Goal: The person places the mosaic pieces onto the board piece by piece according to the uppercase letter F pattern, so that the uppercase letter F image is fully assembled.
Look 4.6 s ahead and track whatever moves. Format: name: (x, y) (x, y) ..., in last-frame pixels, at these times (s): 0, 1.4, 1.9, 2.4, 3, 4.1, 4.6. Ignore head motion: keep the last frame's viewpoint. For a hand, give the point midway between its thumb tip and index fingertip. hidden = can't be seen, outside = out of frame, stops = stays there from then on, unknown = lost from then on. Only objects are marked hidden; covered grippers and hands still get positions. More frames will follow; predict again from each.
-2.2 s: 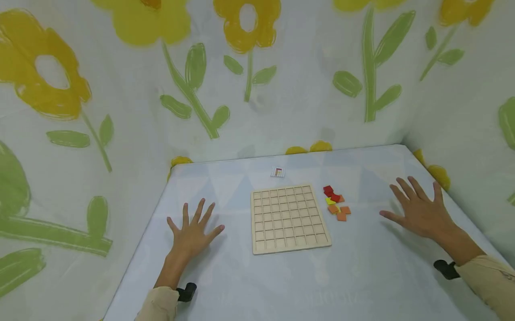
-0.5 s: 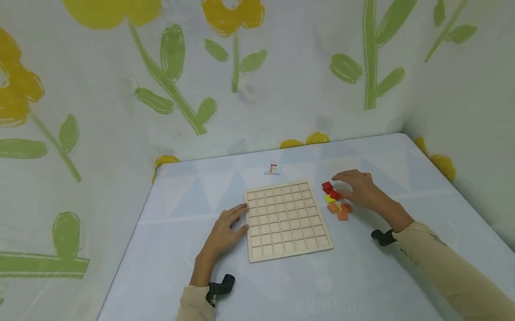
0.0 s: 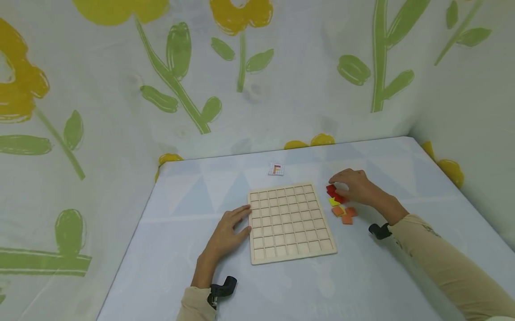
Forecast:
red square mosaic tile: (331, 188) (311, 188) (298, 192) (286, 196) (275, 200) stops
right hand: (333, 189) (312, 191) (299, 196) (285, 200) (273, 203) (271, 205) (279, 203)

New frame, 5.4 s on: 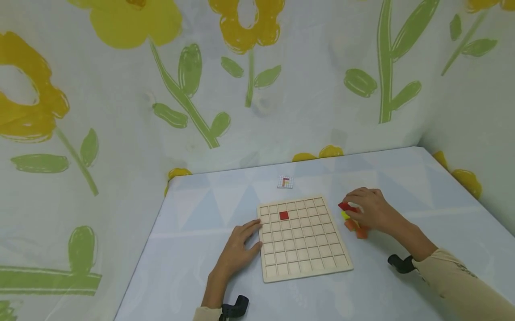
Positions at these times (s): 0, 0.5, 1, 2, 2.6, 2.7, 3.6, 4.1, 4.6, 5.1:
red square mosaic tile: (352, 210) (352, 211) (352, 208) (315, 205) (302, 207) (301, 207) (294, 211) stops
right hand: (344, 211) (350, 214) (351, 212) (314, 210) (301, 211) (300, 211) (293, 215) (292, 215) (313, 203) (341, 201)

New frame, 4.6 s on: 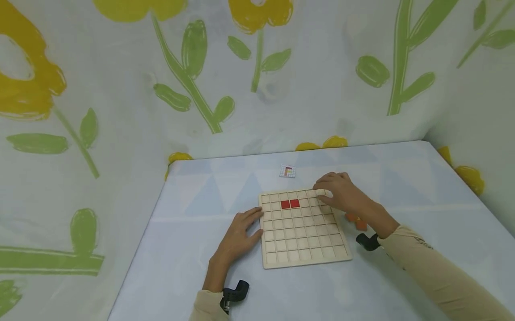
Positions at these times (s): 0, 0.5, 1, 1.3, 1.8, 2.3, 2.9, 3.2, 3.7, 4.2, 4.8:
red square mosaic tile: (347, 196) (347, 196) (346, 196) (345, 195) (344, 193) (330, 195) (311, 198) (307, 199) (306, 200) stops
right hand: (316, 195) (344, 194) (346, 198) (346, 198) (343, 197) (329, 199) (310, 202) stops

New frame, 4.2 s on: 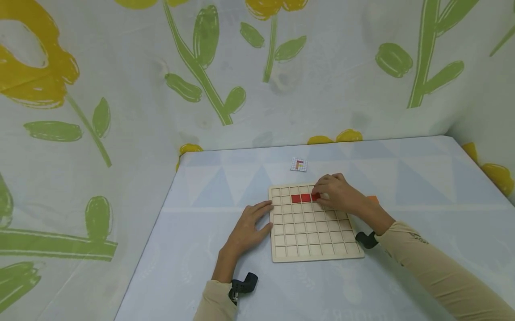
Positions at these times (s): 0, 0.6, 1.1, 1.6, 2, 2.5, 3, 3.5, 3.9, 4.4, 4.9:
orange square mosaic tile: (376, 223) (376, 223) (376, 223) (376, 223) (376, 223) (376, 222) (374, 219) (359, 213) (345, 209) (333, 204) (325, 203)
right hand: (315, 200) (319, 199) (339, 199) (367, 208) (374, 220) (373, 224) (370, 223) (357, 218) (343, 213) (331, 208) (322, 206)

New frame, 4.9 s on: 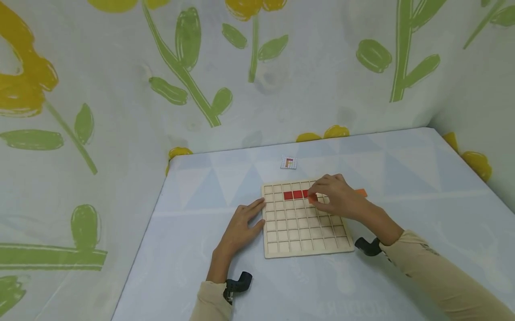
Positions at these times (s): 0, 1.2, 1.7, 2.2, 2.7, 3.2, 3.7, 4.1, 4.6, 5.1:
orange square mosaic tile: (313, 199) (293, 202) (289, 203) stops
orange square mosaic tile: (368, 207) (368, 207) (368, 207) (368, 207) (368, 207) (368, 207) (368, 207) (370, 207) (367, 205) (352, 204)
right hand: (310, 202) (289, 206) (286, 206) (298, 204) (326, 203) (352, 205) (365, 208) (369, 210) (367, 210) (352, 209)

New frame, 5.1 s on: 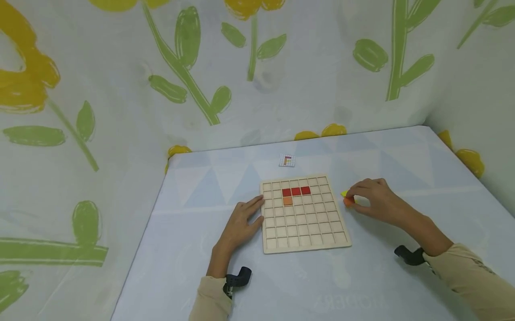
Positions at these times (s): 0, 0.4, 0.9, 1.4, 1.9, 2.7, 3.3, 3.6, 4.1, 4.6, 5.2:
orange square mosaic tile: (349, 201) (338, 202) (328, 203) (318, 205) (304, 206) (291, 210) stops
right hand: (349, 205) (338, 206) (327, 207) (317, 209) (303, 211) (287, 213) (288, 213) (291, 213) (320, 201) (343, 201) (348, 206)

